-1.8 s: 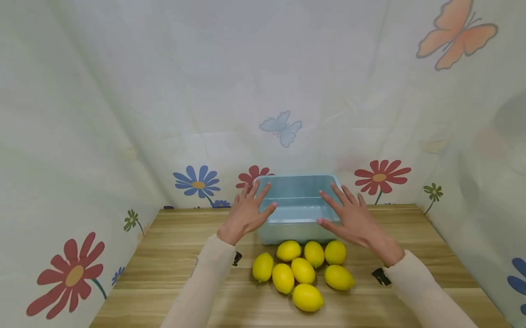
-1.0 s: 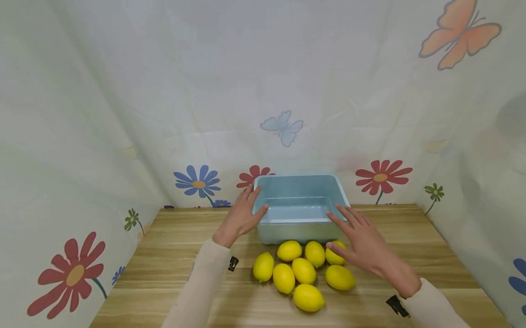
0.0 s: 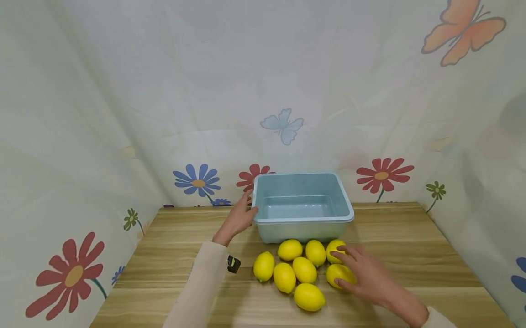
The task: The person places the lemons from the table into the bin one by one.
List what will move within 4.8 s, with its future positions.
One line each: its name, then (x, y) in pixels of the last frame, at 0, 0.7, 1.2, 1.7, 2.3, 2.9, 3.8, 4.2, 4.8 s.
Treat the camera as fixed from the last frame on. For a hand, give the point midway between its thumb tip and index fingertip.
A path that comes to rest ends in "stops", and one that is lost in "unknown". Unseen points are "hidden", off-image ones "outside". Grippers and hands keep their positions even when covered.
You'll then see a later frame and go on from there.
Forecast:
yellow lemon: (340, 277) (340, 277) (340, 281) (340, 283) (341, 274) (337, 259) (333, 224) (327, 210) (322, 196)
right hand: (326, 265) (327, 275) (324, 276) (323, 280) (324, 271) (321, 257) (315, 223) (311, 210) (307, 197)

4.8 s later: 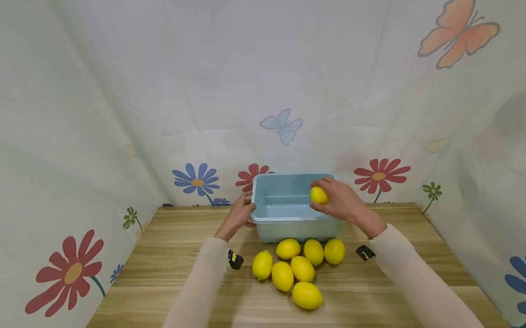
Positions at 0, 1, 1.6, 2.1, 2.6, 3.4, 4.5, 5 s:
yellow lemon: (320, 195) (311, 184) (310, 183) (308, 184) (311, 181) hidden (277, 216) (277, 216)
right hand: (305, 196) (299, 186) (298, 185) (296, 187) (300, 184) (301, 183) (300, 192) (306, 205)

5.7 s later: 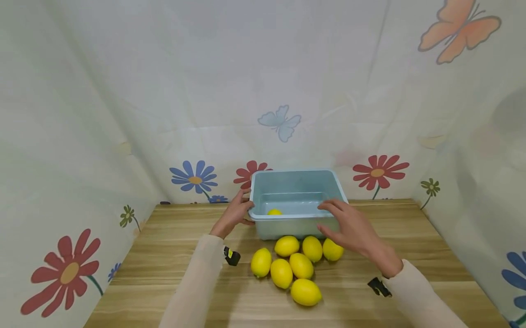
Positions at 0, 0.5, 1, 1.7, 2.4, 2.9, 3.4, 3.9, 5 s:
yellow lemon: (333, 249) (333, 249) (332, 250) (332, 251) (333, 252) (335, 253) (334, 254) (327, 245) (320, 197)
right hand: (311, 218) (318, 235) (316, 245) (317, 248) (318, 251) (320, 251) (318, 251) (311, 242) (304, 197)

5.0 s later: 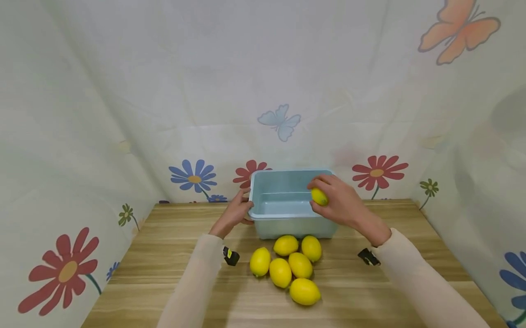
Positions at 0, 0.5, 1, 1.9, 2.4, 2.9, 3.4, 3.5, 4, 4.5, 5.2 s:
yellow lemon: (320, 197) (314, 183) (310, 174) (308, 173) (315, 177) (316, 190) (289, 213) stops
right hand: (304, 196) (298, 183) (296, 175) (295, 178) (300, 179) (302, 179) (295, 177) (295, 175) (297, 178) (295, 188) (293, 217)

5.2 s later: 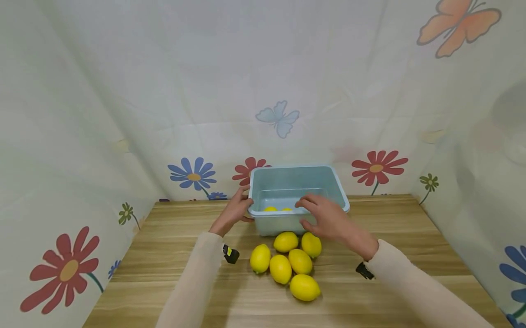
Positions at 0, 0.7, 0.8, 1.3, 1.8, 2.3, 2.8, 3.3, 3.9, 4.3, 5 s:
yellow lemon: (305, 287) (305, 287) (305, 287) (305, 287) (305, 287) (301, 288) (303, 289) (305, 290) (307, 288) (307, 277) (311, 254)
right hand: (292, 214) (288, 251) (287, 258) (283, 281) (288, 284) (287, 291) (288, 292) (288, 291) (291, 289) (293, 278) (294, 254)

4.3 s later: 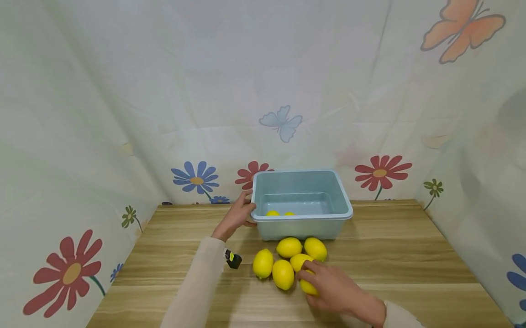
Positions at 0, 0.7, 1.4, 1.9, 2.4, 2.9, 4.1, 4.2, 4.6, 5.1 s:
yellow lemon: (310, 283) (314, 260) (320, 237) (321, 221) (322, 204) (322, 193) (314, 174) stops
right hand: (295, 283) (296, 260) (303, 235) (304, 220) (305, 204) (305, 193) (302, 176) stops

